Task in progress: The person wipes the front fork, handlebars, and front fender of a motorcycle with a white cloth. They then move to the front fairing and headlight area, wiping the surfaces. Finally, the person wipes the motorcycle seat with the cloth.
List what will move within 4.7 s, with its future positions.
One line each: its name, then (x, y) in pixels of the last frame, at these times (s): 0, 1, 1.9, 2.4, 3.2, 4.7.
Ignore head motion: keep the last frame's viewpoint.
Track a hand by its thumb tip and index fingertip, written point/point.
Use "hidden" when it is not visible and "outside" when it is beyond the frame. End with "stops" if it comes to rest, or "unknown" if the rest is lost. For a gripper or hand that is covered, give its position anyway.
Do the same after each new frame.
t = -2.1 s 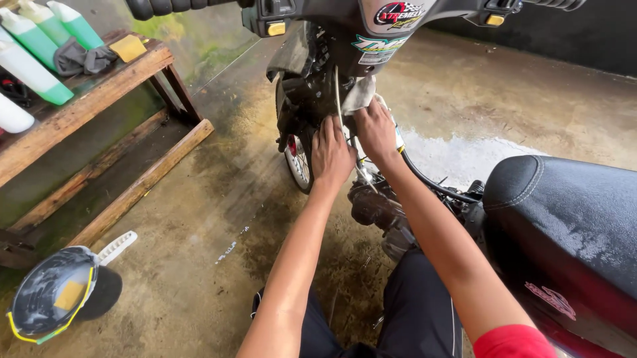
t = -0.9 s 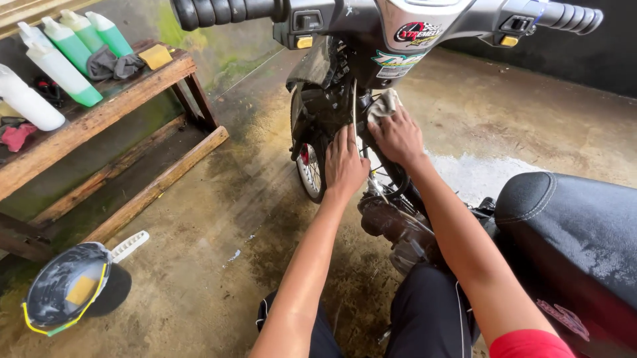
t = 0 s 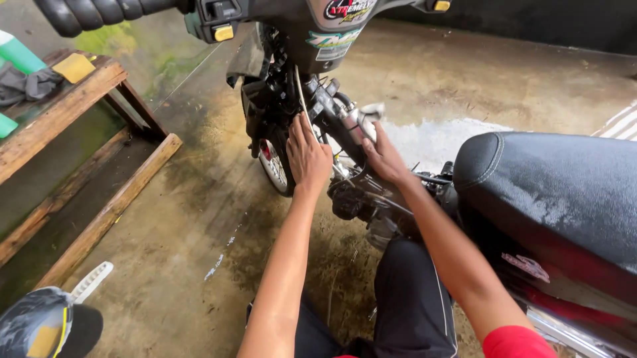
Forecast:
white cleaning cloth: (368, 120) (410, 146) (401, 170) (405, 167) (404, 182) (340, 121)
left hand: (319, 146)/(303, 114) (333, 137)/(299, 107) (378, 181)/(371, 152) (397, 176)/(380, 158) (386, 179)/(377, 155) (326, 161)/(332, 143)
right hand: (365, 134)/(370, 121) (402, 148)/(403, 159) (394, 188)/(397, 187) (380, 181)/(388, 173) (415, 192)/(412, 178) (337, 134)/(339, 135)

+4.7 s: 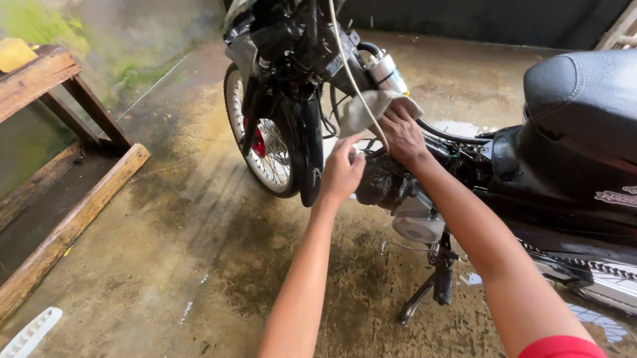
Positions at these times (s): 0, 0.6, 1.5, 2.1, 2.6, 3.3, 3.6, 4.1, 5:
white cleaning cloth: (373, 107) (398, 84) (387, 89) (392, 101) (363, 91) (392, 107) (347, 92) (364, 111) (373, 129)
left hand: (363, 156)/(365, 135) (373, 166)/(371, 139) (363, 134)/(327, 103) (343, 147)/(345, 145) (326, 136)/(323, 115) (303, 137)/(304, 112) (316, 144)/(306, 105) (322, 146)/(314, 113) (304, 147)/(307, 116)
right hand: (372, 122)/(372, 124) (398, 100)/(399, 98) (383, 105)/(381, 86) (397, 107)/(397, 99) (361, 102)/(371, 72) (385, 108)/(384, 98) (335, 106)/(338, 93) (347, 130)/(354, 131) (359, 142)/(370, 135)

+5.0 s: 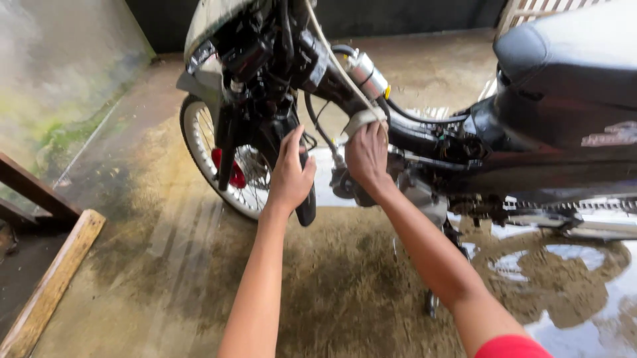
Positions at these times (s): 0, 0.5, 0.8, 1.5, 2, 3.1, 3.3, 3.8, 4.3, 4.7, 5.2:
white cleaning cloth: (364, 121) (358, 111) (345, 119) (343, 91) (298, 48) (287, 48) (300, 66) (296, 44) (300, 54) (301, 82) (271, 59)
left hand: (310, 159)/(303, 125) (317, 174)/(317, 144) (315, 157)/(309, 123) (294, 124)/(276, 85) (286, 120)/(265, 81) (281, 121)/(258, 83) (279, 118)/(257, 83) (283, 120)/(268, 83) (277, 128)/(261, 92) (266, 125)/(248, 92) (256, 138)/(225, 90)
right hand: (354, 138)/(362, 128) (352, 111)/(356, 115) (347, 133)/(344, 121) (325, 125)/(330, 88) (300, 45)/(302, 30) (294, 43)/(296, 30) (302, 55)/(306, 32) (294, 17)/(294, 12) (287, 57)/(290, 37) (308, 101)/(286, 87) (291, 74)/(248, 39)

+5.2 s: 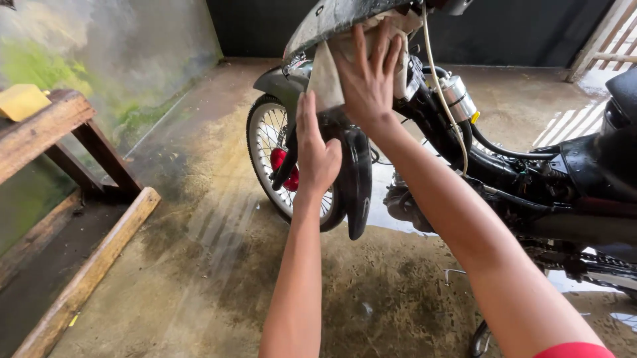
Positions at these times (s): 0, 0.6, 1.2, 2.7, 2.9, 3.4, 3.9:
white cleaning cloth: (348, 68) (346, 74) (367, 38) (324, 128) (317, 109) (322, 112) (311, 108)
left hand: (328, 145)/(310, 93) (324, 138)/(309, 98) (314, 110)/(304, 87) (315, 159)/(305, 131) (300, 142)/(288, 122) (300, 152)/(279, 128) (282, 131)/(275, 119)
right hand: (364, 85)/(331, 45) (343, 90)/(326, 61) (357, 41)/(352, 18) (329, 146)/(313, 129) (310, 130)/(304, 101) (323, 124)/(312, 114) (294, 140)/(294, 105)

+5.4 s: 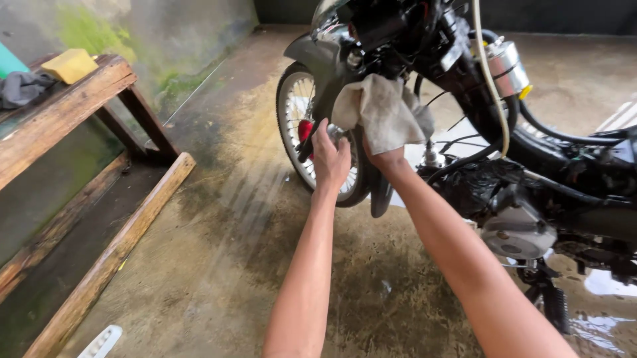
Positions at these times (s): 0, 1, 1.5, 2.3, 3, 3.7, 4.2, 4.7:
white cleaning cloth: (383, 112) (356, 208) (366, 178) (368, 150) (366, 182) (361, 174) (368, 177) (367, 190)
left hand: (344, 140)/(327, 121) (353, 151)/(361, 143) (345, 147)/(345, 155) (362, 173)/(349, 148) (370, 158)/(363, 130) (381, 184)/(369, 194) (376, 154)/(377, 176) (379, 192)/(363, 204)
right hand: (347, 117)/(354, 85) (352, 191)/(375, 128) (395, 147)/(389, 138) (402, 132)/(401, 112) (364, 164)/(369, 123) (362, 176)/(365, 154) (372, 167)/(371, 148) (371, 206)/(355, 179)

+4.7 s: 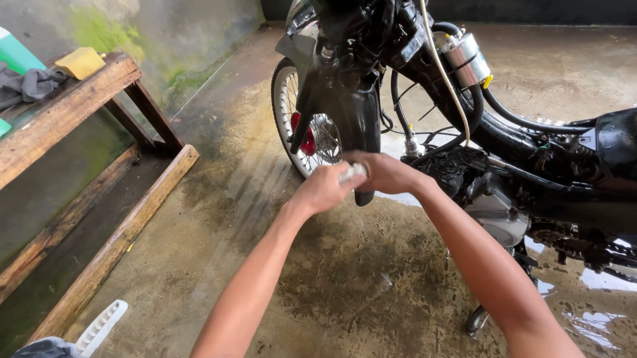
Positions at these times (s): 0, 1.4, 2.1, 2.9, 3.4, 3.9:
white cleaning cloth: (353, 173) (347, 196) (335, 180) (347, 188) (349, 190) (351, 142)
left hand: (363, 173)/(350, 186) (340, 181)/(335, 200) (334, 165)/(342, 184) (342, 180)/(348, 206) (346, 182)/(341, 202) (351, 153)/(344, 146)
right hand: (358, 188)/(343, 163) (351, 202)/(357, 208) (351, 194)/(340, 163) (353, 186)/(359, 187) (350, 193)/(357, 193) (369, 139)/(360, 139)

